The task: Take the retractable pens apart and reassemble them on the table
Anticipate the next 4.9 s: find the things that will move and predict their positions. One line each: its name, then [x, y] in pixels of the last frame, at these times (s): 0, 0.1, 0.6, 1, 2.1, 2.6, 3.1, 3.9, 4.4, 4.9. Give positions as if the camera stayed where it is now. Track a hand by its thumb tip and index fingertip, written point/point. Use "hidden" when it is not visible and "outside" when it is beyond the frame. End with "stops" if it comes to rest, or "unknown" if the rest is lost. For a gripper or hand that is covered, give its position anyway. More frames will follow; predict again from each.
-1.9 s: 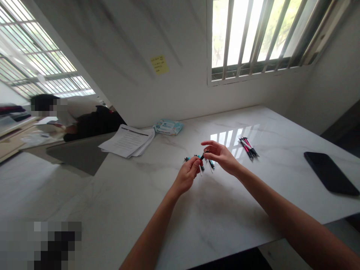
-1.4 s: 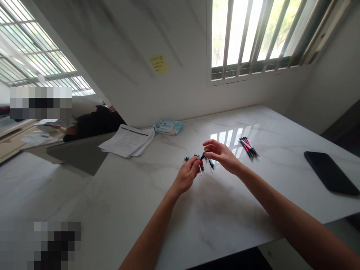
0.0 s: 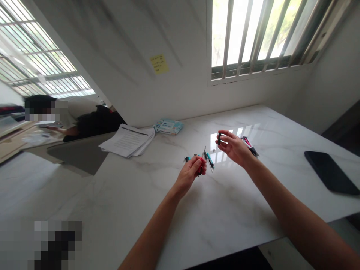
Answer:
red pen barrel: [201, 161] [197, 160] [190, 157] [190, 157] [196, 162] [187, 157] [171, 154] [179, 155] [190, 160] [188, 161]
black pen grip: [218, 139] [221, 141] [224, 151] [222, 150] hidden [216, 152] stops
thin ink refill: [204, 151] [199, 149] [191, 144] [191, 144] [205, 149] [200, 163] [212, 146] [221, 156] hidden hidden
left hand: [203, 160]/[205, 164] [198, 157]/[201, 161] [191, 152]/[195, 156] [191, 152]/[194, 156] [205, 164]/[202, 167] [199, 158]/[197, 155] [182, 150]/[181, 151] [189, 153]/[189, 154] [201, 159]/[201, 164] [200, 159]/[199, 161]
right hand: [220, 138]/[218, 133] [220, 143]/[219, 139] [225, 157]/[221, 152] [223, 155]/[217, 139] [203, 153]/[200, 154] [198, 166]/[196, 166] [213, 149]/[211, 148] [222, 150]/[221, 150] [200, 169]/[196, 163] [205, 162]/[201, 158]

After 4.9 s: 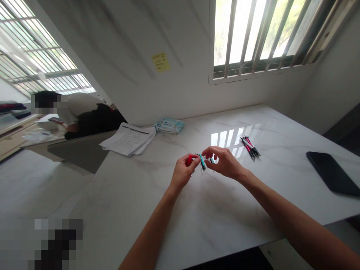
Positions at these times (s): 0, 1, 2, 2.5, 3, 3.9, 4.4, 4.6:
red pen barrel: [190, 160] [189, 159] [189, 159] [189, 158] [187, 152] [206, 151] [217, 139] [225, 142]
left hand: [202, 158]/[201, 161] [201, 158]/[201, 161] [200, 158]/[200, 161] [200, 158]/[200, 161] [191, 154]/[189, 146] [203, 159]/[200, 158] stops
right hand: [207, 161]/[203, 157] [214, 156]/[211, 154] [217, 157]/[214, 156] [218, 154]/[213, 149] [211, 153]/[207, 153] [211, 147]/[210, 144] [221, 139]/[221, 136] [225, 145]/[224, 143]

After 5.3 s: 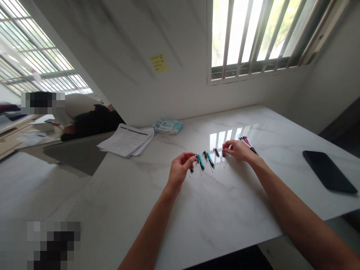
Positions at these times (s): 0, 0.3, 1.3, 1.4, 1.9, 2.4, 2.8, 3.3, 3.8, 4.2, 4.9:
silver-white pen: [247, 144] [247, 144] [247, 144] [247, 144] [247, 144] [247, 144] [247, 144] [246, 144] [245, 144] [217, 149] [201, 157]
black pen grip: hidden hidden hidden hidden hidden hidden hidden hidden hidden [211, 147] [203, 156]
left hand: [197, 157]/[196, 156] [198, 158]/[197, 157] [202, 160]/[198, 160] [202, 161]/[199, 161] [206, 162]/[201, 163] [197, 158]/[195, 156] [194, 157]/[193, 156] [192, 156]/[190, 155] [192, 155]/[190, 155] [188, 151]/[195, 155] [204, 164]/[204, 160]
right hand: [225, 150]/[224, 150] [225, 154]/[225, 154] [215, 153]/[216, 154] [208, 161]/[207, 158] [202, 162]/[202, 161] [216, 152]/[213, 153] [220, 154]/[217, 156] [231, 142]/[228, 141] [244, 143]/[242, 140] [215, 146]/[209, 146] [201, 157]/[212, 165]

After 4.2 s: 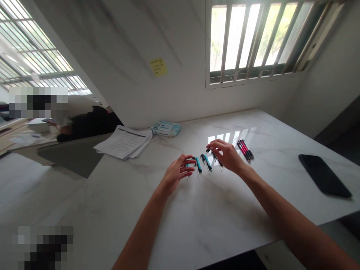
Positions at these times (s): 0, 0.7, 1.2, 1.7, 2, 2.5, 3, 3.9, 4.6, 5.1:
silver-white pen: [213, 152] [197, 161] [195, 164] [192, 164] [180, 157] [194, 166] [194, 164] stops
black pen grip: [208, 150] [200, 160] [199, 162] [199, 161] [185, 151] [201, 162] [200, 160] stops
left hand: [186, 154]/[193, 158] [201, 168]/[201, 164] [198, 168]/[199, 163] [197, 164]/[197, 162] [185, 157]/[185, 152] [198, 166]/[201, 162] [198, 163]/[199, 165] stops
right hand: [212, 150]/[206, 150] [198, 160]/[209, 168] [201, 156]/[210, 165] [202, 156]/[207, 166] [213, 144]/[212, 149] [202, 153]/[212, 166] [202, 155]/[206, 163] [202, 157]/[202, 154] [202, 157]/[202, 156] [203, 156]/[202, 153]

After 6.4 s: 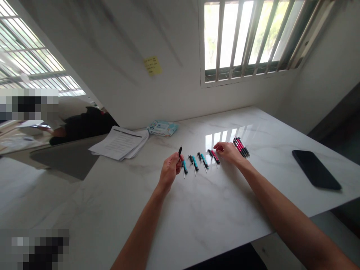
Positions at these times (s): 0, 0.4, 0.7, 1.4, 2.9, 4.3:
silver-white pen: [178, 160] [175, 159] [174, 160] [182, 160] [168, 155] [191, 162]
black pen grip: [180, 151] [177, 150] [175, 151] [186, 152] [169, 143] [199, 157]
left hand: [180, 152]/[183, 161] [176, 151]/[179, 161] [175, 151]/[177, 161] [185, 160]/[186, 158] [169, 150]/[175, 152] [194, 162]/[194, 165]
right hand: [219, 151]/[213, 149] [219, 151]/[214, 149] [218, 150]/[214, 148] [209, 152]/[212, 152] [209, 143]/[210, 142] [200, 160]/[198, 149]

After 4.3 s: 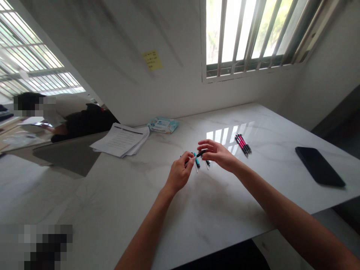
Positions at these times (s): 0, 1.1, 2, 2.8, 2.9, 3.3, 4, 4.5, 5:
silver-white pen: [192, 159] [195, 159] [190, 161] [196, 165] [196, 166] [193, 163] [189, 160] [189, 160] [176, 155]
black pen grip: [200, 154] [200, 153] [222, 137] [203, 148] [204, 148] [222, 136] [219, 142] [217, 147] [217, 147]
thin ink refill: hidden hidden hidden [202, 157] [202, 157] [197, 155] [194, 151] [196, 155] [193, 162]
left hand: [195, 158]/[195, 162] [198, 157]/[199, 164] [190, 154]/[194, 159] [207, 164]/[209, 168] [208, 165]/[209, 168] [204, 162]/[205, 163] [199, 158]/[199, 161] [200, 162]/[199, 163] [190, 155]/[190, 154]
right hand: [201, 157]/[199, 146] [202, 153]/[199, 144] [223, 134]/[228, 132] [205, 149]/[206, 139] [206, 148]/[207, 137] [221, 134]/[222, 130] [205, 150]/[204, 149] [196, 158]/[196, 158] [193, 166]/[193, 166]

